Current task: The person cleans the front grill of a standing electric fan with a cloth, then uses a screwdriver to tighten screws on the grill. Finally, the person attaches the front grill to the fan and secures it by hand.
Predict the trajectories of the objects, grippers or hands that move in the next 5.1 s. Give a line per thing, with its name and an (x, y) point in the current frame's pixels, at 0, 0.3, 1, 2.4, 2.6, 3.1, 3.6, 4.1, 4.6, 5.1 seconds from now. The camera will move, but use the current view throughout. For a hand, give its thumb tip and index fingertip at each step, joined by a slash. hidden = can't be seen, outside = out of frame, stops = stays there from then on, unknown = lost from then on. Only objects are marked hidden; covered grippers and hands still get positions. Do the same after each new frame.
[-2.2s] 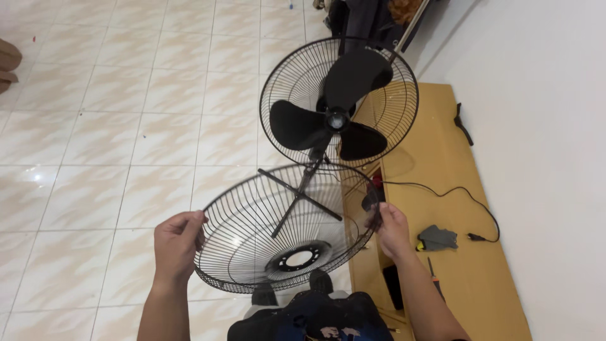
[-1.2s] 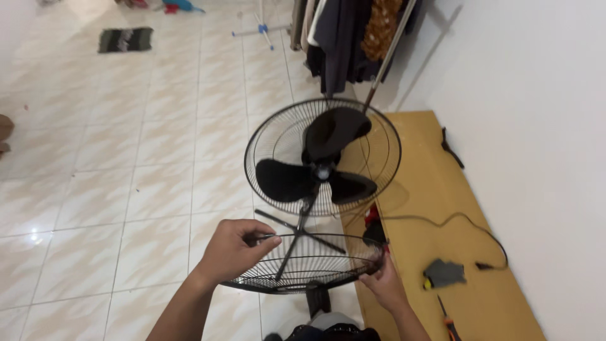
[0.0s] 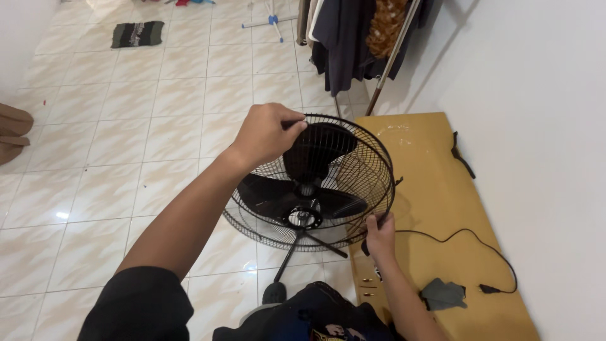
black wire front fan grill: (307, 185) (307, 182) (314, 177) (303, 180) (301, 177) (299, 174) (288, 172) (286, 175) (312, 174) (316, 171)
left hand: (304, 125)/(303, 119) (307, 119)/(308, 116) (328, 147)/(324, 114) (293, 194)/(299, 187) (296, 189)/(299, 184) (305, 199)/(291, 197) (290, 195)/(297, 198) (296, 206)/(296, 209) (322, 203)/(326, 203) (324, 197)/(327, 196)
right hand: (371, 215)/(375, 216) (370, 209)/(372, 209) (403, 213)/(388, 228) (395, 218)/(379, 234) (394, 215)/(377, 232) (395, 214)/(375, 228) (376, 224)/(358, 221) (372, 220)/(360, 224) (397, 201)/(389, 215) (397, 189)/(393, 202)

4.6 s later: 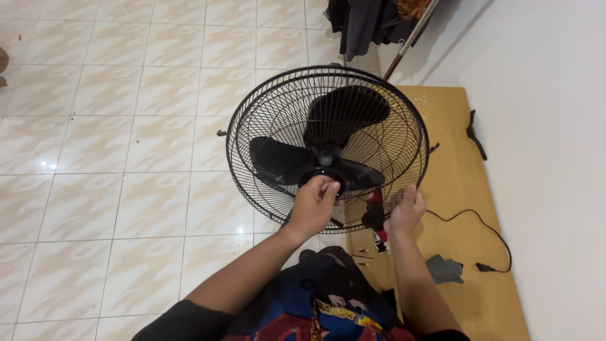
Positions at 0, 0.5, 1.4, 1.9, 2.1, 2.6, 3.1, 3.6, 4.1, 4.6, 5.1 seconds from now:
left hand: (338, 185)/(341, 185) (339, 177)/(341, 176) (347, 185)/(340, 181) (345, 185)/(338, 181) (345, 186)/(338, 183) (344, 188)/(337, 186) (342, 187)/(337, 183) (340, 187)/(334, 184) (336, 185)/(332, 181) (335, 185)/(331, 182) (332, 188)/(328, 177)
right hand: (414, 185)/(403, 199) (414, 172)/(407, 185) (397, 193)/(378, 193) (392, 194)/(373, 193) (391, 193)/(372, 193) (389, 197)/(373, 192) (390, 194)/(374, 189) (386, 195)/(369, 195) (386, 195)/(385, 192) (362, 145)/(403, 104) (335, 146)/(386, 91)

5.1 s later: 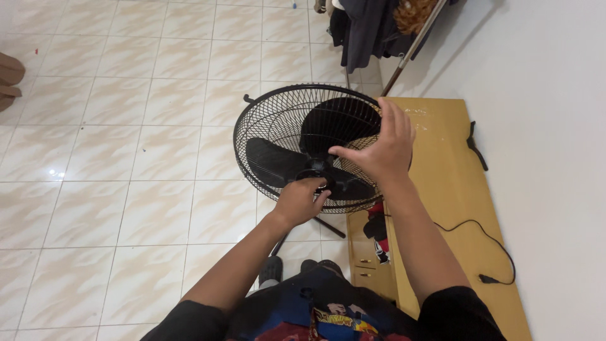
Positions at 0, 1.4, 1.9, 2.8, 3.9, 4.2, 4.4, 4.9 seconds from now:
black wire front fan grill: (320, 150) (317, 156) (320, 157) (320, 154) (349, 147) (353, 140) (354, 136) (366, 141)
left hand: (329, 192)/(325, 181) (286, 149)/(249, 104) (288, 150)/(254, 110) (270, 156)/(238, 124) (276, 192)/(260, 171) (272, 196)/(265, 173) (273, 195)/(268, 173) (268, 178)/(293, 175)
right hand: (331, 150)/(380, 98) (338, 151)/(386, 108) (340, 152)/(389, 111) (339, 155)/(394, 119) (334, 203)/(299, 202) (347, 200)/(309, 188) (347, 197)/(316, 172) (353, 192)/(321, 174)

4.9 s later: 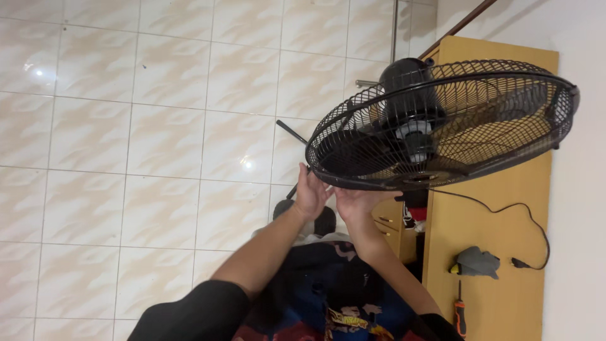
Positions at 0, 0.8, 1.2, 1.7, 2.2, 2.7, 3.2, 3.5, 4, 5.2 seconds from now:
black wire front fan grill: (439, 133) (442, 128) (443, 139) (445, 133) (420, 139) (416, 150) (407, 159) (401, 159) (403, 160) (381, 152)
left hand: (302, 162)/(333, 158) (309, 164)/(334, 159) (308, 162)/(332, 158) (312, 158)/(336, 157) (296, 156)/(313, 153) (364, 165)/(326, 109) (518, 208)/(560, 136) (546, 203)/(567, 127) (540, 205)/(556, 134) (412, 180)/(402, 104)
right hand: (407, 194)/(365, 157) (398, 192)/(355, 169) (434, 189)/(406, 163) (437, 197)/(408, 159) (417, 203)/(383, 185) (414, 210)/(373, 194) (412, 218)/(368, 201) (412, 216)/(366, 200) (418, 210)/(379, 194) (451, 201)/(481, 189)

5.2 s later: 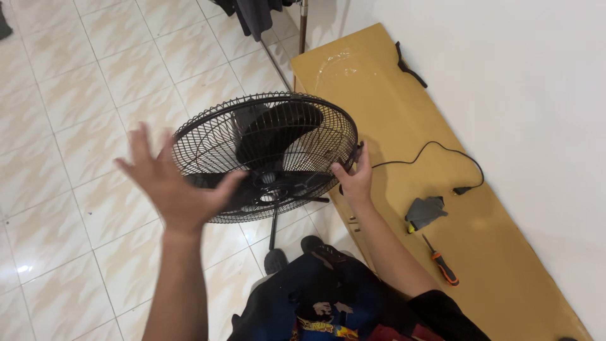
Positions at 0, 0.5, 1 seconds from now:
left hand: (241, 169)/(169, 130) (202, 169)/(166, 149) (203, 167)/(169, 148)
right hand: (336, 163)/(360, 139) (331, 157)/(350, 135) (334, 162)/(347, 143)

